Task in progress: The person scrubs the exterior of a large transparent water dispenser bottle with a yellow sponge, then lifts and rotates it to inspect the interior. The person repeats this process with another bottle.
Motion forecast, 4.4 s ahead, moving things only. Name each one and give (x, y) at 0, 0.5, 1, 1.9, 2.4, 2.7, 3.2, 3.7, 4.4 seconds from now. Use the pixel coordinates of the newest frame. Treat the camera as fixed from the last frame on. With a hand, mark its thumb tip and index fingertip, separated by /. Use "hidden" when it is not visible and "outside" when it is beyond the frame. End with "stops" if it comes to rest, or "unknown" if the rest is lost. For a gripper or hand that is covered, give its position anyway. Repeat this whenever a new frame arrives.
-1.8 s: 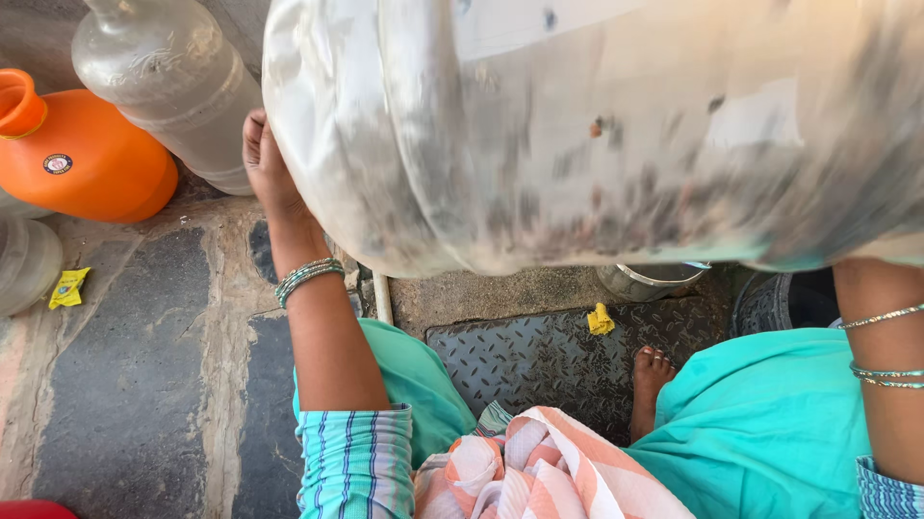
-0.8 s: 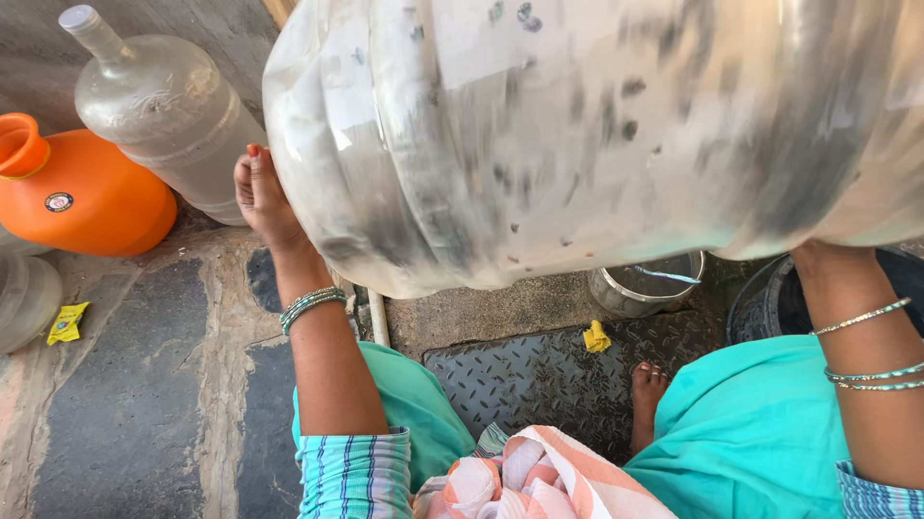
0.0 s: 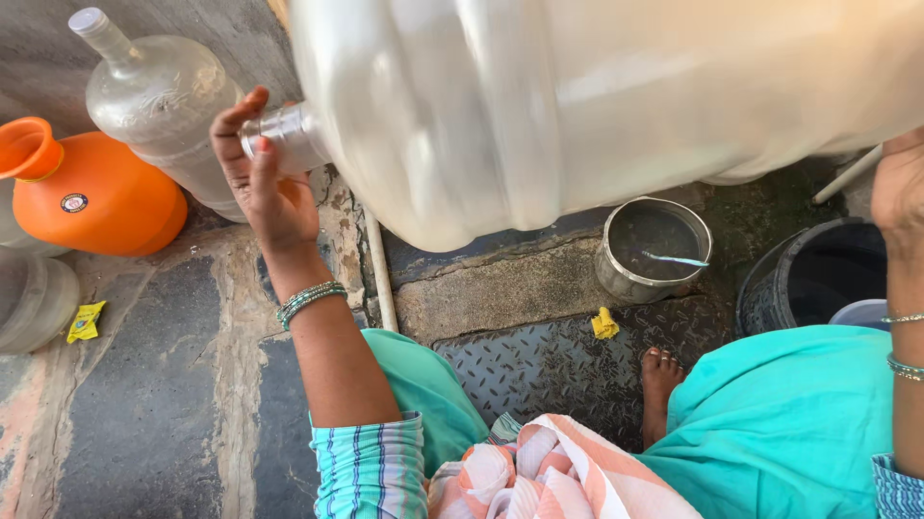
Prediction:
large transparent water bottle: (606, 79) (594, 140) (581, 101) (582, 136) (618, 126) (584, 198) (586, 105) (587, 177) (619, 137)
left hand: (275, 142)/(259, 117) (277, 142)/(326, 166) (263, 151)/(251, 133) (316, 148)/(311, 144) (307, 157)/(306, 152) (346, 168)/(360, 192) (297, 141)/(294, 135) (341, 157)/(358, 183) (296, 133)/(305, 143)
right hand: (904, 102)/(859, 78) (742, 151)/(728, 160) (886, 111)/(849, 92) (782, 131)/(779, 159) (830, 129)/(792, 112) (778, 143)/(757, 153) (893, 109)/(851, 95) (790, 132)/(769, 134) (848, 148)/(821, 158)

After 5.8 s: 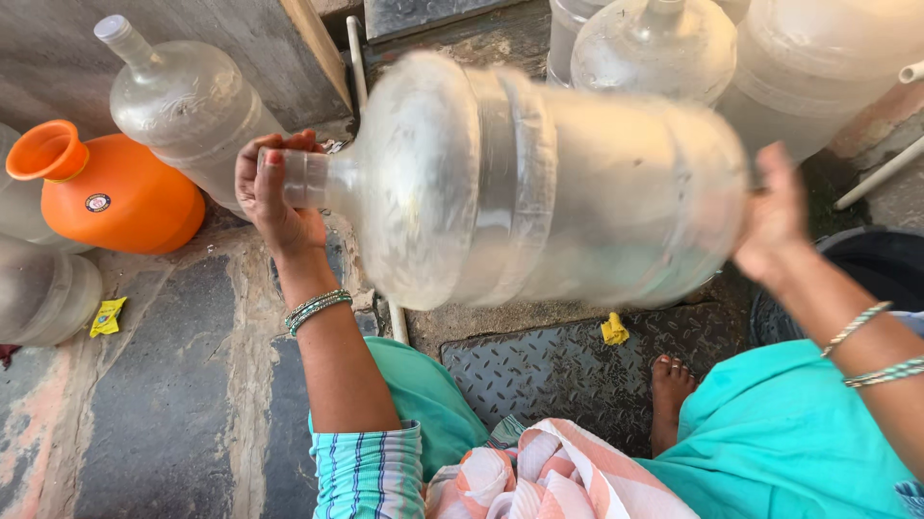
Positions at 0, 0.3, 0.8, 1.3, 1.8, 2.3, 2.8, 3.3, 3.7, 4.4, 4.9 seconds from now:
large transparent water bottle: (537, 190) (493, 249) (482, 232) (482, 232) (482, 232) (480, 222) (344, 82) (496, 252) (478, 30) (517, 148) (532, 60)
left hand: (280, 154)/(280, 145) (406, 140)/(391, 128) (413, 126)/(454, 94) (399, 120)/(474, 67) (409, 123)/(474, 75) (380, 134)/(410, 124) (218, 175)/(170, 166) (375, 187)/(337, 193) (282, 191)/(225, 104) (344, 158)/(329, 168) (339, 192)/(246, 113)
right hand: (774, 155)/(711, 167) (641, 231)/(632, 250) (553, 200)/(555, 158) (487, 177)/(486, 163) (660, 189)/(662, 183) (499, 160)/(530, 110) outside (686, 215)/(675, 252) (840, 60)/(789, 39) (769, 127)/(761, 139) (839, 86)/(796, 110)

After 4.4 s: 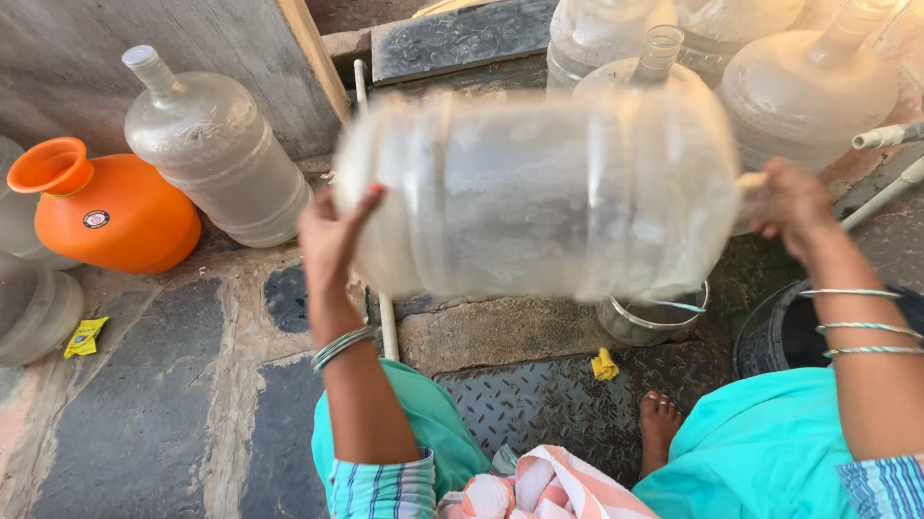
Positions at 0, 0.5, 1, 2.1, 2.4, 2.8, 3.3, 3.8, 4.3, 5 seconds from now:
large transparent water bottle: (541, 195) (576, 127) (583, 115) (650, 74) (554, 215) (595, 93) (568, 191) (618, 92) (556, 248) (585, 132)
left hand: (370, 193)/(350, 199) (383, 232)/(294, 152) (331, 212)/(304, 156) (394, 268)/(269, 123) (402, 181)/(351, 188) (332, 193)/(322, 145) (421, 182)/(374, 177) (390, 224)/(330, 139) (430, 197)/(379, 204) (414, 198)/(352, 153)
right hand: (764, 182)/(756, 191) (830, 151)/(790, 168) (854, 118)/(810, 137) (851, 59)/(811, 54) (753, 168)/(735, 199) (889, 104)/(847, 118) (779, 161)/(757, 192) (869, 112)/(816, 133) (746, 190)/(728, 227) (790, 132)/(748, 178)

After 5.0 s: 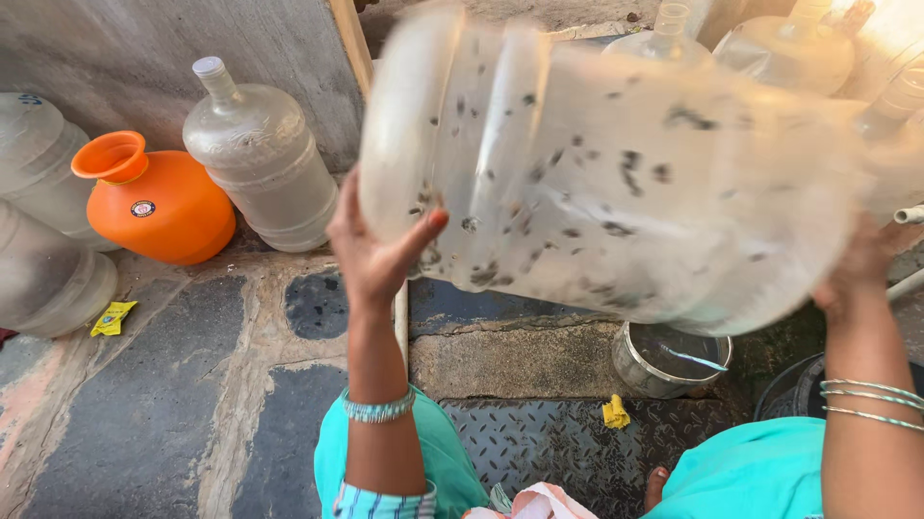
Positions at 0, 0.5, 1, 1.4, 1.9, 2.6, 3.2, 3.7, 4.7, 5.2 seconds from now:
large transparent water bottle: (606, 176) (613, 154) (587, 235) (612, 146) (578, 240) (614, 157) (625, 147) (594, 216) (569, 299) (617, 157)
left hand: (438, 220)/(384, 172) (378, 234)/(363, 173) (447, 218)/(407, 211) (361, 250)/(350, 174) (445, 223)/(403, 216) (432, 264)/(349, 171) (407, 243)/(368, 170) (441, 216)/(397, 196) (450, 238)/(401, 245) (417, 279)/(341, 172)
right hand: (815, 193)/(770, 233) (872, 195)/(837, 197) (776, 246)/(766, 266) (874, 195)/(814, 211) (781, 236)/(755, 265) (828, 172)/(792, 184) (857, 198)/(808, 217) (783, 229)/(762, 260) (763, 256)/(749, 293) (870, 161)/(816, 171)

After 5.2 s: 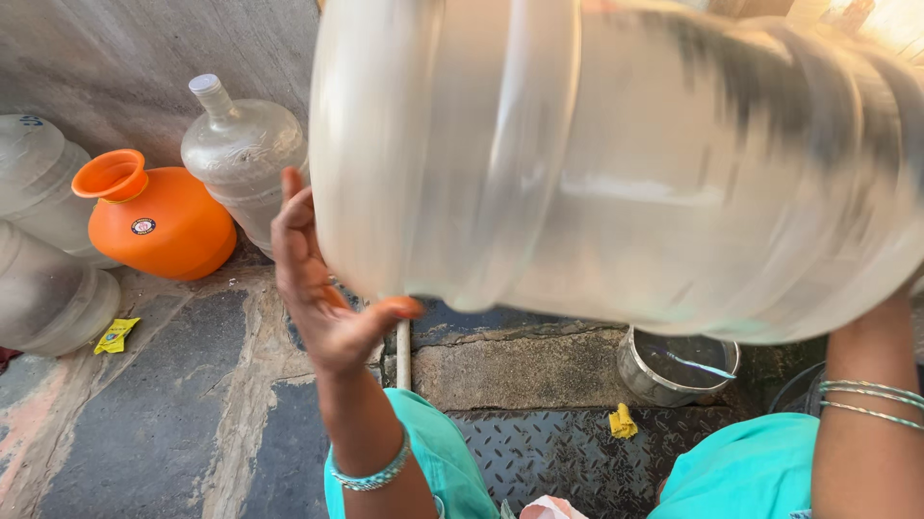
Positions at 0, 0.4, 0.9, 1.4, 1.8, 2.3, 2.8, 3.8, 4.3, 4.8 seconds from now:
large transparent water bottle: (614, 159) (573, 273) (621, 151) (568, 295) (607, 167) (578, 299) (637, 171) (631, 177) (631, 162) (583, 221)
left hand: (402, 296)/(322, 184) (444, 234)/(396, 237) (403, 286)/(332, 180) (442, 239)/(394, 250) (383, 311)/(313, 199) (450, 244)/(410, 258) (443, 304)/(368, 189) (438, 252)/(368, 180) (377, 236)/(361, 188) (437, 216)/(369, 199)
right hand: (879, 155)/(822, 166) (785, 230)/(755, 271) (904, 149)/(840, 166) (771, 244)/(753, 283) (873, 153)/(826, 162) (781, 243)/(765, 279) (883, 173)/(836, 199) (848, 190)/(810, 222) (895, 189)/(846, 203) (790, 211)/(770, 242)

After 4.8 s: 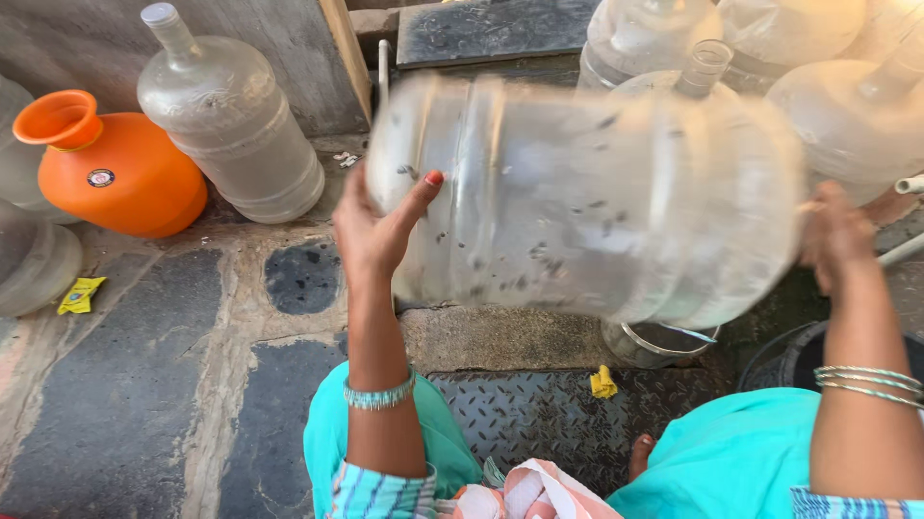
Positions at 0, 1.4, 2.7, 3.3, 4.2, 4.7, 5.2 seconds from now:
large transparent water bottle: (589, 202) (607, 131) (637, 159) (642, 140) (614, 170) (621, 158) (614, 153)
left hand: (440, 191)/(366, 171) (387, 243)/(331, 154) (451, 244)/(366, 153) (385, 220)/(375, 173) (374, 220)/(350, 173) (436, 228)/(380, 173) (396, 229)/(365, 174)
right hand: (797, 197)/(773, 228) (882, 182)/(849, 176) (891, 164)/(828, 185) outside/(889, 188) outside/(895, 196) (851, 188)/(810, 215) (894, 194)/(851, 208)

